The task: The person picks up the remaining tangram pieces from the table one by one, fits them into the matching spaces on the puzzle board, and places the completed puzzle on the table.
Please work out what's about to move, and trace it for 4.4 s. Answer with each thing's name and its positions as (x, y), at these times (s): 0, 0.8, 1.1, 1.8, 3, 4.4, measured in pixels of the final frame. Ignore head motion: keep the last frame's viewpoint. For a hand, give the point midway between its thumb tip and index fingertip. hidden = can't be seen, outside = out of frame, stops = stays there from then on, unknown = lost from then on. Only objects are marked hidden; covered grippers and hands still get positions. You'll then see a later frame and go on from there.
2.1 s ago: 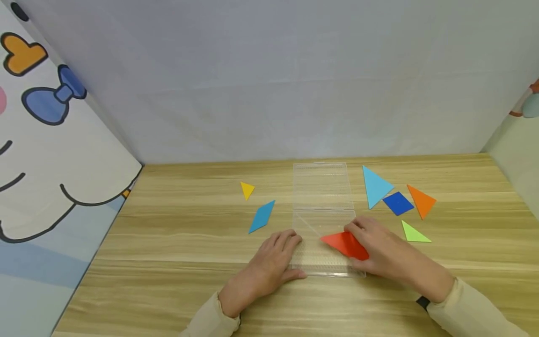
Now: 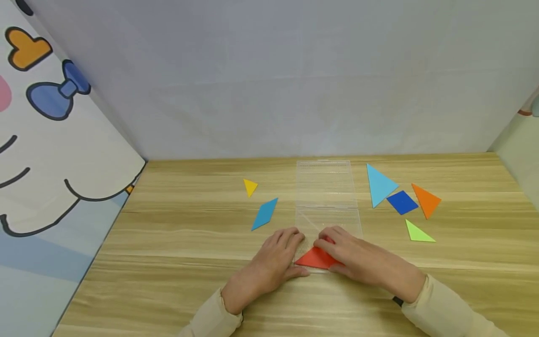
left hand: (301, 248) (301, 248) (301, 248) (301, 249) (301, 242) (277, 209)
right hand: (314, 252) (317, 254) (318, 255) (320, 252) (330, 250) (349, 250)

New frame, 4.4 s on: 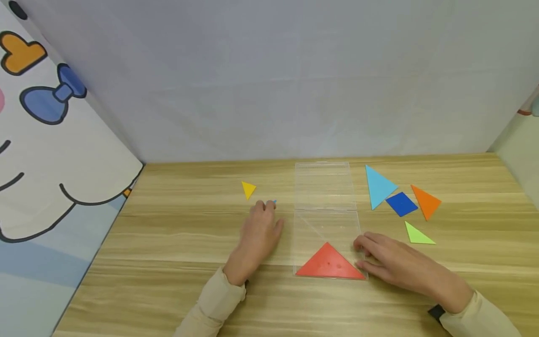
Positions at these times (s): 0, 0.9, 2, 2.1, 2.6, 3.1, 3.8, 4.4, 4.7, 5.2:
blue parallelogram tangram piece: hidden (265, 215) (268, 216) (267, 216) (271, 213) (284, 212) (298, 212) (309, 214) (313, 215) (318, 215)
left hand: (275, 212) (263, 212) (264, 215) (264, 216) (268, 214) (279, 210) (293, 210) (302, 212) (306, 214) (313, 212)

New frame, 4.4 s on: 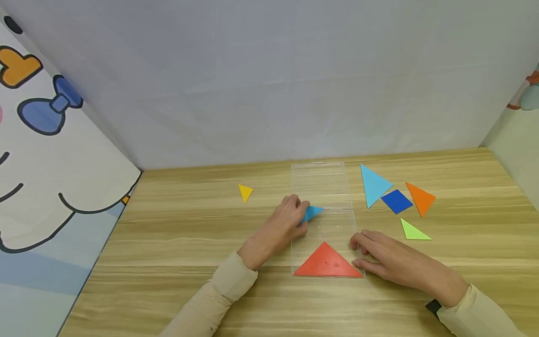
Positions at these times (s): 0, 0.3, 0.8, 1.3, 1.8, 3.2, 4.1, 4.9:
blue parallelogram tangram piece: (306, 214) (310, 215) (314, 215) stops
left hand: (299, 213) (303, 214) (310, 212) (313, 216) (315, 218) (311, 211) (314, 217) (311, 210)

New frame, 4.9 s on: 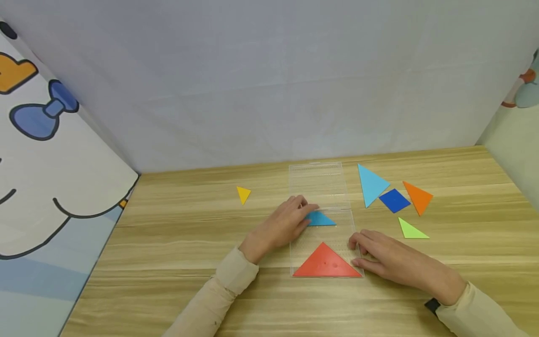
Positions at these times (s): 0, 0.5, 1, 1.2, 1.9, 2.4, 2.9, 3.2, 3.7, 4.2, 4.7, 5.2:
left hand: (309, 211) (302, 215) (296, 221) (296, 225) (301, 247) (300, 260) stops
right hand: (343, 251) (343, 252) (343, 251) (344, 251) (343, 252) (344, 252) (344, 250) (346, 245) (351, 229) (355, 214) (361, 205) (365, 193)

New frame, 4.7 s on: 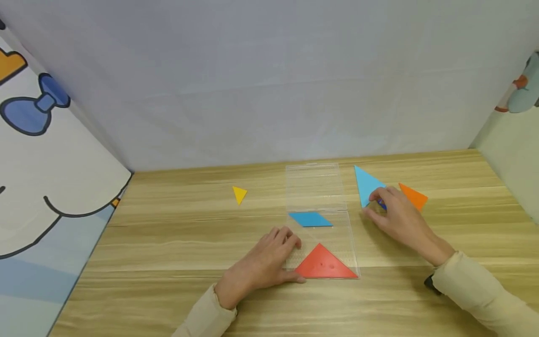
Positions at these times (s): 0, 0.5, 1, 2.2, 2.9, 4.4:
right hand: (357, 206) (361, 194) (362, 188) (359, 183) stops

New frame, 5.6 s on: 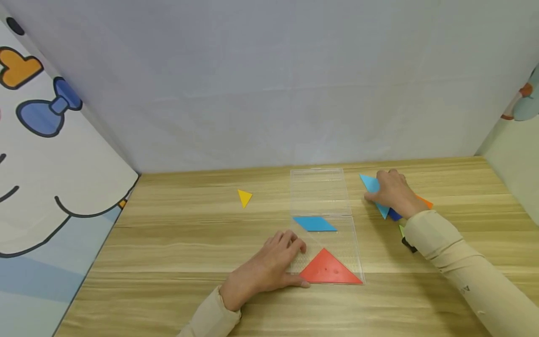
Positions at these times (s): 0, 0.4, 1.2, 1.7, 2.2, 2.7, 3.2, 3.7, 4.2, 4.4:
large light blue triangle tangram piece: (377, 194) (378, 196) (376, 196) (373, 194) (371, 199) (362, 205) (352, 210) (343, 216) (332, 222) (327, 225)
right hand: (364, 191) (364, 193) (363, 194) (360, 192) (357, 193) (349, 200) (341, 202) (331, 207) (322, 214) (318, 216)

